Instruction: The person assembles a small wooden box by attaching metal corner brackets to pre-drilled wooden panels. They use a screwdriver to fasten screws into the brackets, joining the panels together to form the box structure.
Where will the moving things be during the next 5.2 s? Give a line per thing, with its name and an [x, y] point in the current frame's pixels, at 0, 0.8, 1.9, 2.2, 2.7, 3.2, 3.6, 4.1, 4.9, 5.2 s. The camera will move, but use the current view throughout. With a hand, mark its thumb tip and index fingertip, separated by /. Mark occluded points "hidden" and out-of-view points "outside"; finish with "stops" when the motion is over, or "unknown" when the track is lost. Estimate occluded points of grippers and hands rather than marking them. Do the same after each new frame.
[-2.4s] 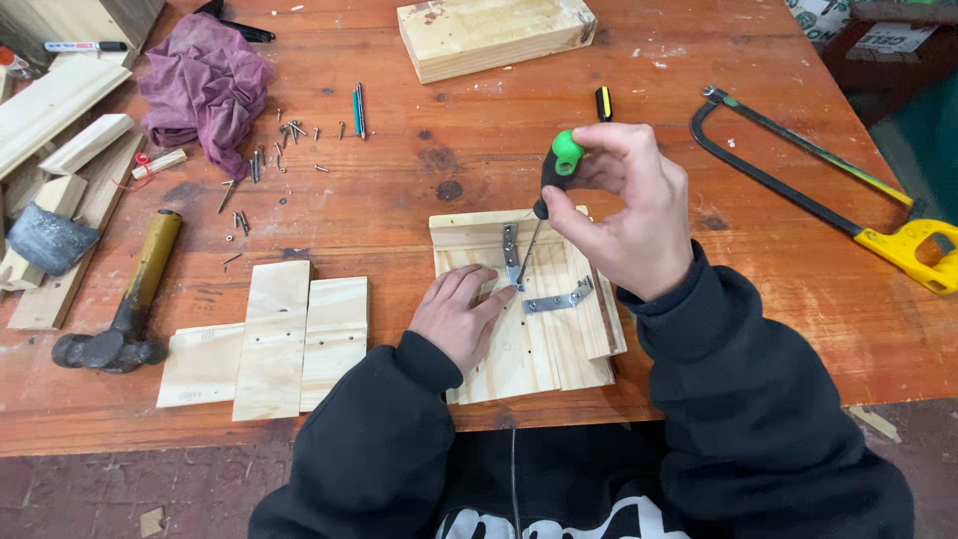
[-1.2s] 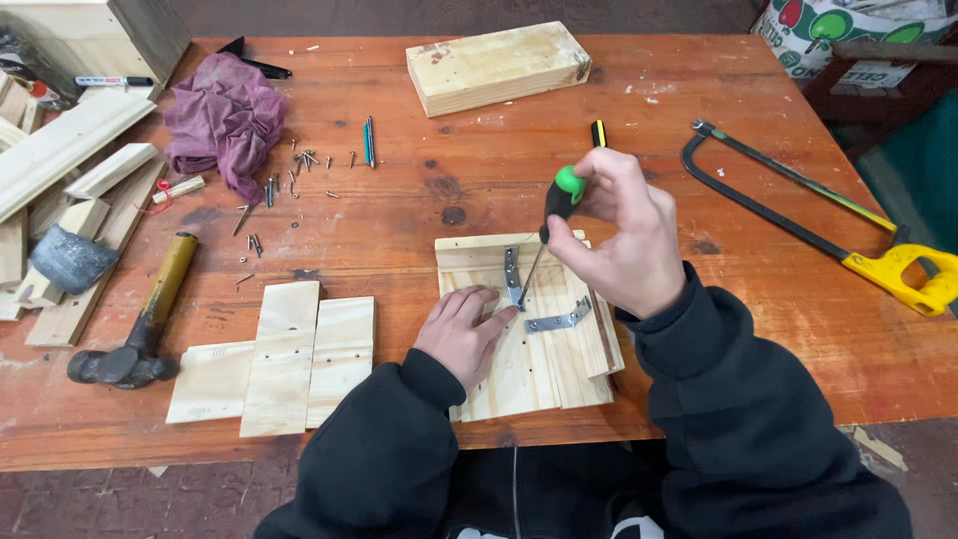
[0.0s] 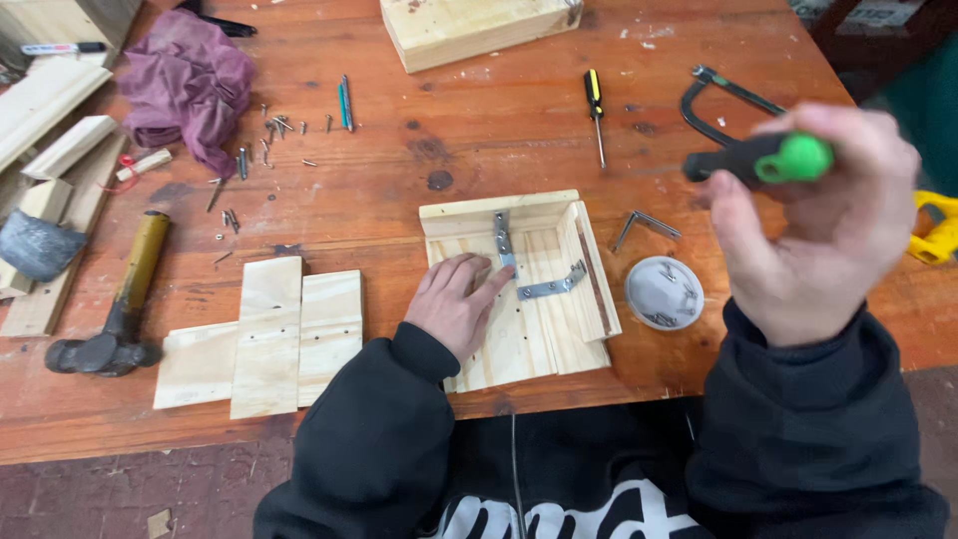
green and black screwdriver: [721, 165] [625, 314] [639, 322] [639, 322] [639, 322] [639, 322] [639, 322] [639, 322] [656, 272] [750, 169]
small metal screw: hidden hidden hidden hidden [629, 273] [501, 254] stops
right hand: [725, 162]/[802, 116] [619, 335]/[638, 332] [675, 313]/[669, 306] [660, 311]/[654, 309] [636, 279]/[630, 276] [511, 250]/[515, 252] [514, 246]/[510, 254] [529, 242]/[541, 246] [676, 292]/[692, 275] [803, 184]/[875, 130]

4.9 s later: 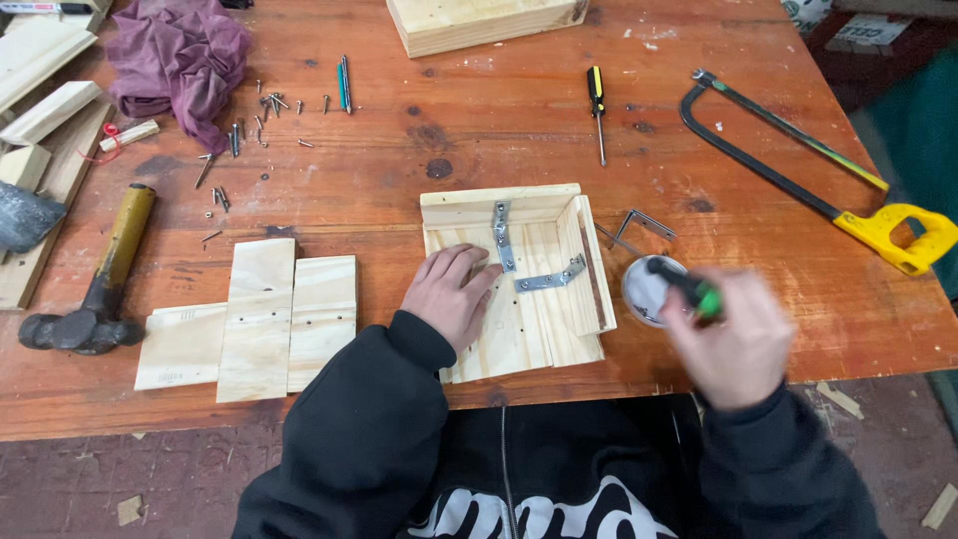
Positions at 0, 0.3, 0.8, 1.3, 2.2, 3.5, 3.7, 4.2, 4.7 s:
green and black screwdriver: [662, 269] [778, 166] [547, 157] [539, 161] [545, 174] [538, 154] [540, 151] stops
left hand: [482, 289]/[497, 270] [487, 286]/[499, 270] [486, 291]/[497, 273] [500, 186]/[508, 177] [484, 186]/[489, 183] [476, 201]/[467, 190] stops
right hand: [679, 290]/[696, 274] [824, 185]/[902, 134] [562, 142]/[562, 71] [543, 149]/[544, 89] [562, 156]/[549, 114] [541, 143]/[551, 85] [538, 137]/[561, 86] [525, 148]/[551, 88] [533, 129]/[562, 90]

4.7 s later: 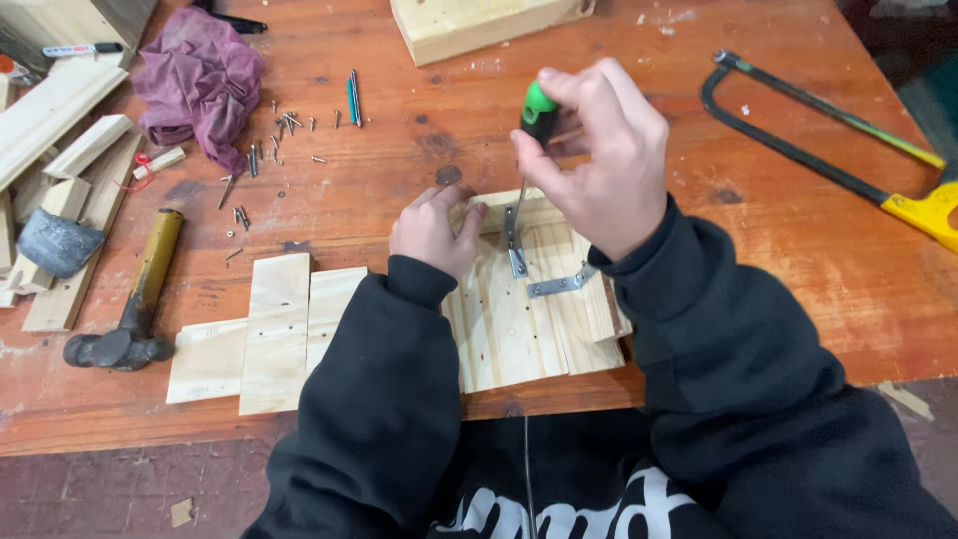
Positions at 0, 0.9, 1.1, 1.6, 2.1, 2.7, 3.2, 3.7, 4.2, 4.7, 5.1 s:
green and black screwdriver: [530, 144] [618, 141] [701, 167] [667, 270] [639, 291] [634, 292] [627, 276] stops
partly assembled wooden box: [530, 287] [530, 287] [530, 287] [527, 281] [524, 240] [516, 162] stops
small pre-drilled wooden panel: [334, 308] [334, 308] [334, 308] [334, 308] [334, 308] [334, 308] [334, 308] [334, 308] [326, 334] [443, 332] [554, 325]
left hand: [480, 205]/[474, 196] [480, 199]/[468, 174] [505, 223]/[497, 216] [531, 390]/[536, 327] [523, 336]/[533, 283] [503, 261]/[518, 212] [476, 305]/[460, 272] [356, 418]/[307, 357] [358, 397]/[314, 345] [472, 401]/[449, 358] [561, 388]/[559, 354]
right hand: [517, 127]/[542, 84] [598, 120]/[670, 36] [686, 179]/[788, 148] [662, 292]/[705, 313] [633, 320]/[659, 302] [628, 318]/[646, 306] [561, 338]/[580, 327] [379, 340]/[379, 319] [340, 344]/[322, 272] [430, 301]/[436, 274] [570, 263]/[569, 262]

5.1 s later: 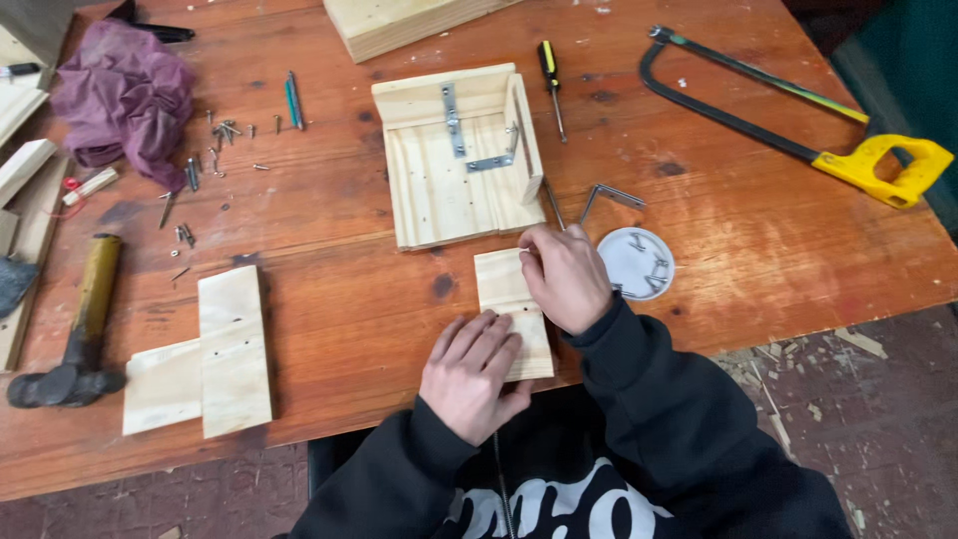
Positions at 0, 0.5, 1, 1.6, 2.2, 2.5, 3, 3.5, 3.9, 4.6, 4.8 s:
small pre-drilled wooden panel: [513, 314] [527, 301] stops
metal corner bracket: [602, 190] [602, 190] [612, 195] [603, 210] [525, 287] [533, 285] [532, 287] [532, 288] stops
left hand: [524, 375]/[519, 342] [535, 365]/[529, 313] [521, 299]/[516, 270] [516, 326]/[504, 269] [512, 315]/[503, 283] [501, 296]/[502, 286] [494, 300]/[497, 290] [494, 298]/[497, 291] [494, 301]/[498, 293] [498, 280]/[495, 278] [501, 283]/[496, 281]
right hand: [526, 251]/[526, 251] [633, 198]/[641, 188] [643, 206]/[641, 202] [636, 190]/[640, 187] [552, 263]/[545, 265] [548, 282]/[540, 250] [554, 288]/[539, 253] [557, 290]/[540, 251] [558, 289]/[541, 253] [633, 286]/[626, 279] [624, 289]/[620, 290]

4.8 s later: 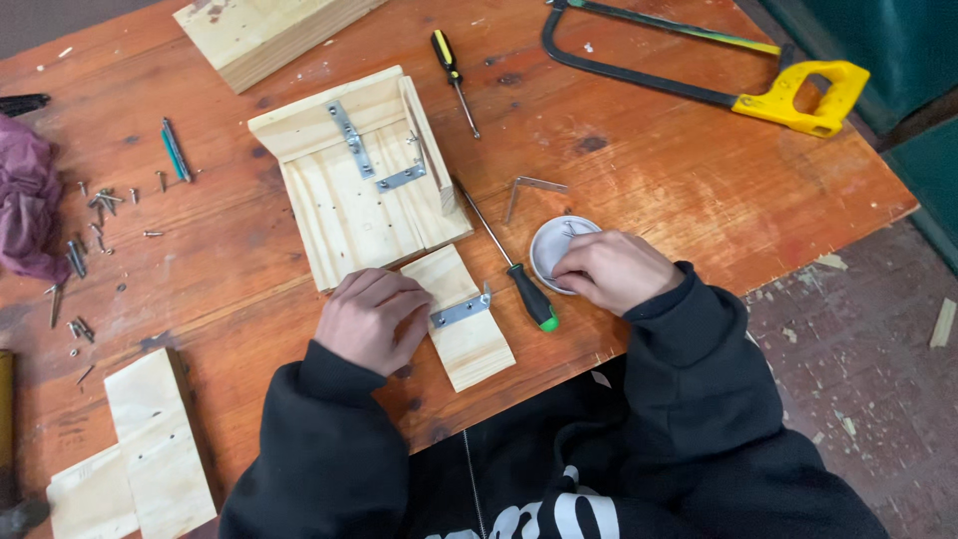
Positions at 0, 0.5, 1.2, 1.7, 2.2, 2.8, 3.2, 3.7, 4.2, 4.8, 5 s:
metal corner bracket: [464, 308] [466, 308] [462, 307] [441, 321] [452, 313] [459, 310] [460, 310] [453, 312] [463, 307] stops
small metal screw: hidden hidden [525, 251] [431, 320] [430, 319] [453, 311] [459, 310] [453, 311] stops
left hand: [429, 307]/[425, 305] [427, 305]/[425, 304] [432, 304]/[429, 298] [436, 317]/[436, 314] [437, 319]/[428, 318] [439, 324]/[433, 327] [436, 324]/[432, 331] [437, 321]/[433, 328] [439, 323]/[434, 328] [440, 316]/[437, 322] [444, 311]/[442, 310]
right hand: [561, 278]/[558, 280] [557, 276]/[567, 275] [527, 253]/[520, 242] [451, 313]/[443, 320] [443, 307]/[421, 288] [473, 307]/[436, 246] [478, 304]/[435, 260] [466, 306]/[434, 261] [465, 310]/[435, 264] [518, 325]/[529, 288] [524, 301]/[534, 271]

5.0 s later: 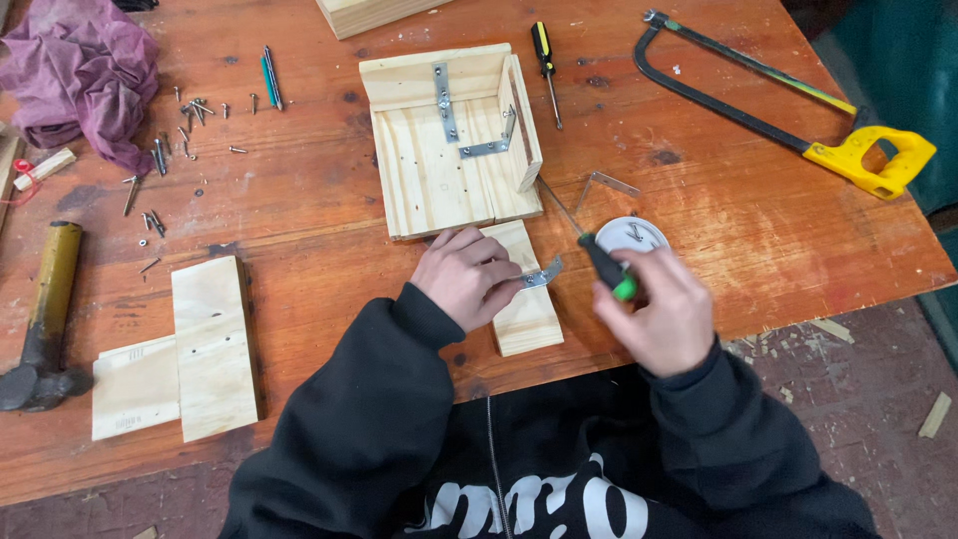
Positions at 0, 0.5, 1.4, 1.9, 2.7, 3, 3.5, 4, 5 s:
green and black screwdriver: [591, 246] [693, 181] [622, 210] [592, 210] [580, 208] [579, 208] [582, 208] [571, 220] [571, 205]
right hand: [595, 283]/[612, 257] [749, 182]/[782, 125] [646, 194]/[670, 138] [600, 215]/[649, 154] [593, 214]/[620, 159] [585, 218]/[615, 156] [551, 206]/[614, 164] [574, 224]/[593, 173] [558, 194]/[613, 146]

